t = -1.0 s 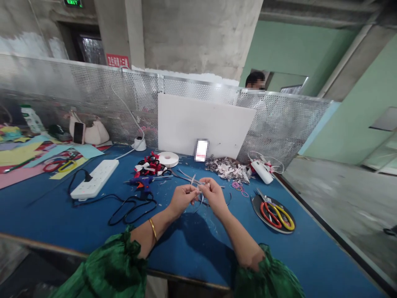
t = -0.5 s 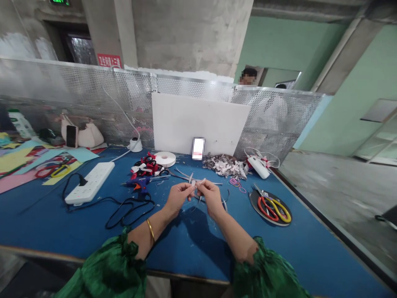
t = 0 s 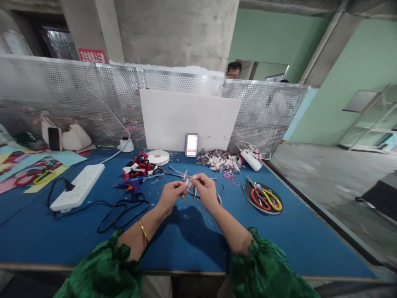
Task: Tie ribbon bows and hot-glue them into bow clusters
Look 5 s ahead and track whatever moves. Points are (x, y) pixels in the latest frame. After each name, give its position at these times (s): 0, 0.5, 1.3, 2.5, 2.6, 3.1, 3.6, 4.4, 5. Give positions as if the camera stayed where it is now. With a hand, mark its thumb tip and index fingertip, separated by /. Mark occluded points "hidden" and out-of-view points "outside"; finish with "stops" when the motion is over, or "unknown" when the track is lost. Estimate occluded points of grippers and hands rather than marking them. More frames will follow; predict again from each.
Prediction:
right hand: (192, 179)/(192, 182) (190, 181)/(186, 182) (191, 185)/(192, 186) (190, 187)/(186, 188) (190, 187)/(187, 187) (194, 185)/(190, 188) (192, 189)/(195, 193) (190, 186)/(191, 189) (191, 186)/(191, 187)

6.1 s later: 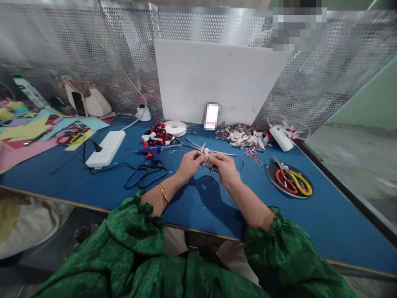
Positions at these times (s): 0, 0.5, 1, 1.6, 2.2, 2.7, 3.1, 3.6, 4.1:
left hand: (208, 155)/(205, 159) (207, 157)/(206, 160) (207, 155)/(205, 159) (206, 156)/(204, 158) (205, 154)/(203, 157) (201, 150)/(201, 154) (211, 155)/(205, 157) (204, 152)/(201, 156) (201, 151)/(199, 155)

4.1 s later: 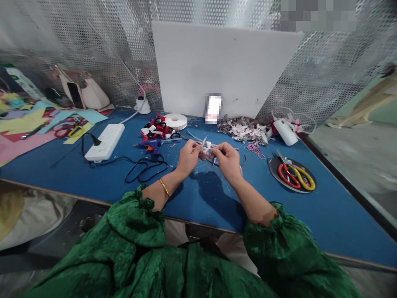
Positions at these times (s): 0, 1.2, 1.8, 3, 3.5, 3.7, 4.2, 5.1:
left hand: (202, 145)/(200, 149) (212, 151)/(210, 155) (207, 150)/(206, 154) (207, 150)/(203, 156) (207, 149)/(206, 154) (207, 150)/(208, 154) (205, 149)/(207, 145) (204, 150)/(207, 144)
right hand: (214, 149)/(214, 154) (211, 150)/(211, 151) (208, 152)/(208, 152) (205, 161)/(202, 165) (204, 155)/(203, 161) (204, 154)/(204, 159) (204, 154)/(207, 160) (206, 153)/(207, 158)

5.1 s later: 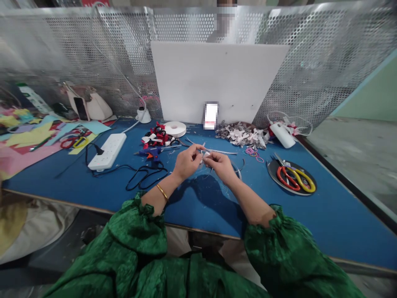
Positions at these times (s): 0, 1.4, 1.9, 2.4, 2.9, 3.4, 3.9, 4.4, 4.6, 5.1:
left hand: (202, 155)/(205, 150) (207, 156)/(206, 159) stops

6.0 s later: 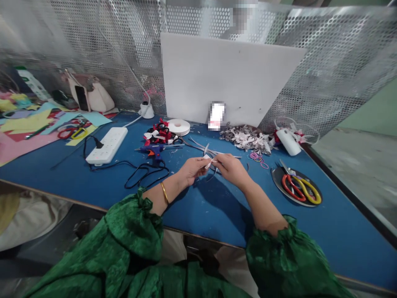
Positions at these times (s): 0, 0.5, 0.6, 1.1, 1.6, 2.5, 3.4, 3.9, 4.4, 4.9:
white ribbon bow: (209, 161) (213, 160) (212, 163) (216, 169) (213, 163) (212, 172) (215, 171) (217, 175) (213, 169) (213, 169)
left hand: (215, 160)/(211, 163) (217, 163)/(215, 162) (215, 157)/(215, 154) (220, 166)/(214, 166) (220, 170)/(211, 168) (219, 166)/(214, 169) (219, 168)/(212, 171) (220, 168)/(212, 172) (218, 162)/(210, 166) (217, 162)/(210, 167)
right hand: (214, 162)/(215, 167) (215, 161)/(220, 167) (216, 163)/(221, 167) (218, 163)/(223, 167) (213, 166)/(217, 171) (217, 165)/(223, 173) (219, 164)/(225, 170) (218, 167)/(223, 174) (216, 166)/(219, 171) (215, 168)/(218, 172)

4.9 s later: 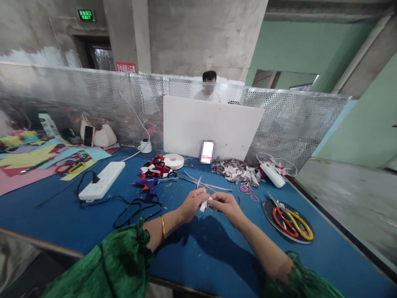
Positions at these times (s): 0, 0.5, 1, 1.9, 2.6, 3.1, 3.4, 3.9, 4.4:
left hand: (209, 196)/(203, 200) (213, 197)/(206, 203) (212, 198)/(206, 203) (212, 193)/(208, 200) (217, 204)/(209, 206) (213, 194)/(209, 202) (214, 195)/(216, 200) (211, 189)/(211, 199) (213, 198)/(206, 201)
right hand: (208, 201)/(210, 206) (209, 201)/(214, 208) (210, 198)/(219, 204) (214, 193)/(220, 203) (211, 197)/(220, 204) (213, 193)/(219, 206) (212, 194)/(218, 204) (213, 194)/(218, 204) (208, 206)/(214, 203)

